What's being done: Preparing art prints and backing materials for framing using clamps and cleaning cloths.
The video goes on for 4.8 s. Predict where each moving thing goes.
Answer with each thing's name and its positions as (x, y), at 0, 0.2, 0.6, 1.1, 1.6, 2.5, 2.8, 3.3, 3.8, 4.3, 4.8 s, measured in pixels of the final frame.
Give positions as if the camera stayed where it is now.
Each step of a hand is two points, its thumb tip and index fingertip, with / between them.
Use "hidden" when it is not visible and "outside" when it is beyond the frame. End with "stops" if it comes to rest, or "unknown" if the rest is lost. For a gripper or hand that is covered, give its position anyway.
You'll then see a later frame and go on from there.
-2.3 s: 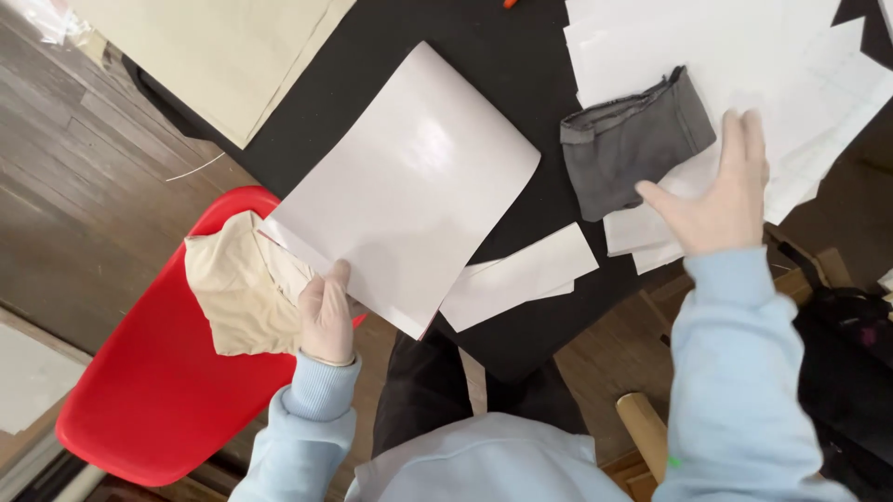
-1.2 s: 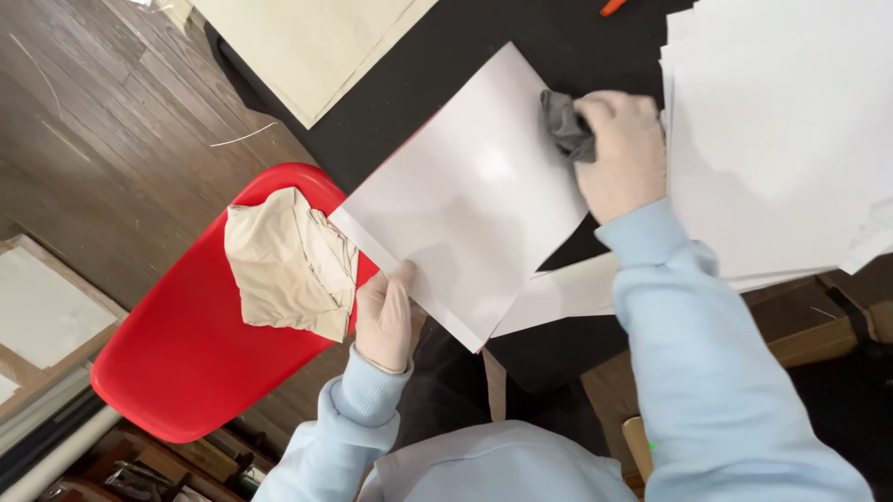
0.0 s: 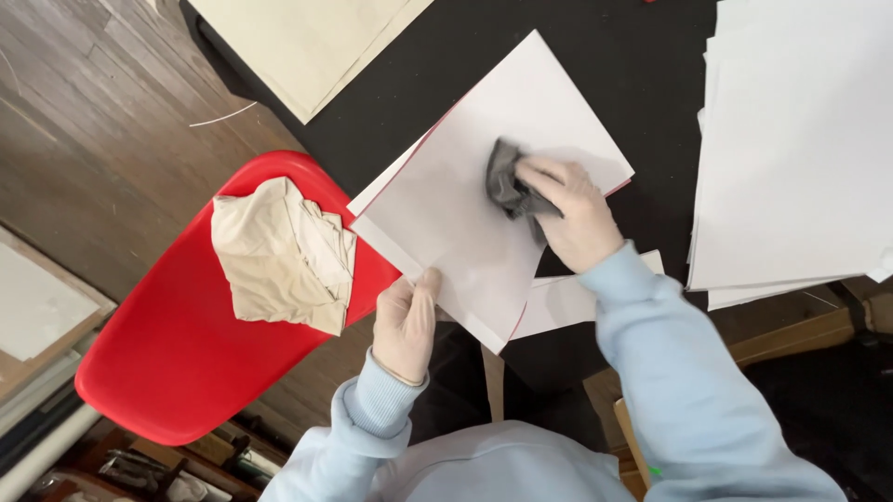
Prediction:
dark gray cleaning cloth: (513, 181) (586, 139) (590, 150) (596, 137) (574, 123) (514, 202) (580, 177) (537, 227) (596, 227) (645, 174) (603, 152)
glossy white release paper sheet: (481, 192) (483, 192) (476, 201) (488, 202) (503, 210) (505, 208) (509, 204) (508, 197) (546, 210) (533, 217) (534, 219)
pink art print with two figures: (405, 165) (411, 162) (496, 89) (519, 79) (521, 102) (554, 85) (593, 80) (611, 117) (654, 142) (566, 114) (568, 115)
left hand: (431, 274)/(452, 292) (431, 275)/(449, 296) (427, 277)/(450, 287) (434, 283)/(454, 303) (444, 289)/(466, 298) (432, 285)/(452, 296) (435, 285)/(454, 297) (435, 276)/(449, 270) (458, 263)/(461, 261) (444, 273)/(449, 267) (445, 275)/(448, 274)
right hand: (547, 207)/(527, 165) (597, 189)/(578, 142) (599, 185)/(598, 135) (581, 172)/(599, 120) (568, 153)/(585, 94) (525, 205)/(507, 175) (580, 196)/(566, 167) (550, 245)/(531, 209) (593, 243)/(588, 203) (624, 200)/(629, 147) (599, 169)/(593, 120)

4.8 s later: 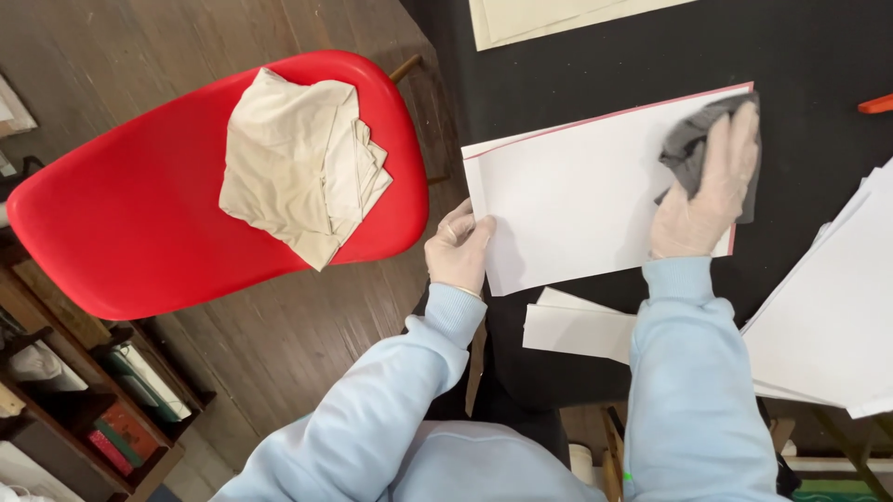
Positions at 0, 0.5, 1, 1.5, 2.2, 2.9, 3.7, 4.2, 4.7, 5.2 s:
dark gray cleaning cloth: (700, 146) (582, 148) (606, 180) (622, 211) (677, 188) (544, 167) (531, 226) (493, 353) (591, 347) (628, 369)
glossy white release paper sheet: (603, 192) (609, 184) (606, 176) (618, 172) (617, 170) (624, 184) (649, 151) (634, 158) (626, 148) (713, 252)
pink art print with two figures: (691, 96) (741, 162) (741, 158) (757, 158) (757, 155) (749, 165) (773, 154) stops
left hand: (488, 221)/(489, 222) (488, 219)/(487, 225) (488, 213)/(487, 217) (496, 203)/(492, 207) (495, 204)/(491, 202) (497, 215)/(487, 216) (534, 164)/(569, 136) (544, 167)/(542, 84) (534, 169)/(528, 90) (629, 220)/(673, 204)
right hand: (689, 162)/(717, 109) (574, 168)/(583, 119) (615, 206)/(615, 146) (621, 222)/(623, 189) (658, 216)/(670, 169) (537, 183)/(536, 149) (488, 254)/(474, 239) (503, 352)/(481, 329) (605, 371)/(592, 332) (640, 380)/(633, 346)

